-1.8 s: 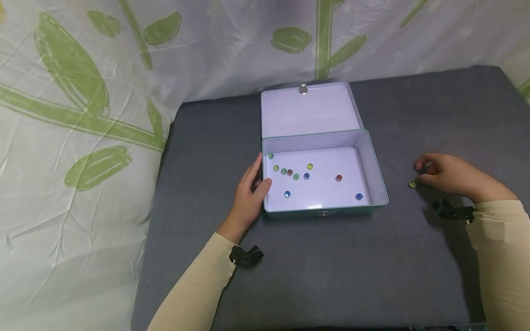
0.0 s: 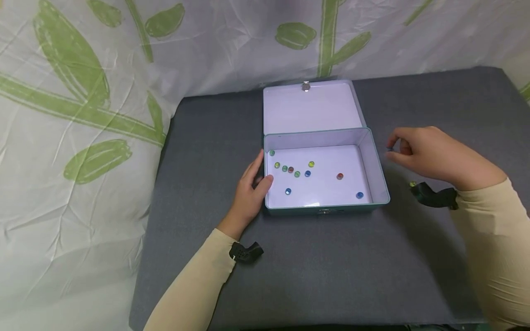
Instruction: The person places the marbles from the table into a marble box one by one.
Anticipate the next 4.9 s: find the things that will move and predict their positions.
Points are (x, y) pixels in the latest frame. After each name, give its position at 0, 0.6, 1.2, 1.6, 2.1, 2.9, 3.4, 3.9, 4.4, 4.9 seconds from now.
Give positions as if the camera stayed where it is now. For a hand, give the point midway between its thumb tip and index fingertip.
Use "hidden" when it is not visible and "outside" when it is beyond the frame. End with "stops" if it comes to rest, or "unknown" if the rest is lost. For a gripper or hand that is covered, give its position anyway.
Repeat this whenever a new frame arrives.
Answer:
blue glass marble: (389, 150) (347, 146) (310, 155) (301, 162) (300, 168) (295, 180) stops
right hand: (380, 154) (340, 151) (306, 159) (296, 165) (295, 172) (300, 168) (313, 162) (335, 159) (360, 160) (370, 164)

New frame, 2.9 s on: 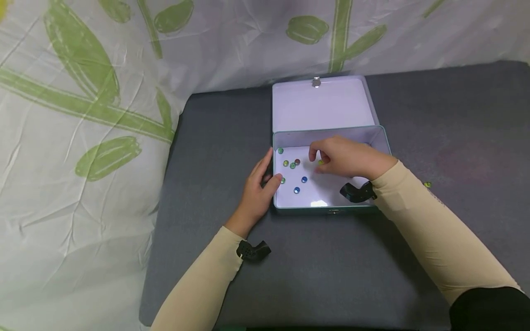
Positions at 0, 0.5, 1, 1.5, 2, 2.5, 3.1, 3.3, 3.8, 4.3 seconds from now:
right hand: (310, 167) (323, 161) (347, 158) (373, 160) (384, 164) (397, 168) (412, 181) (414, 183) (418, 186) (420, 185)

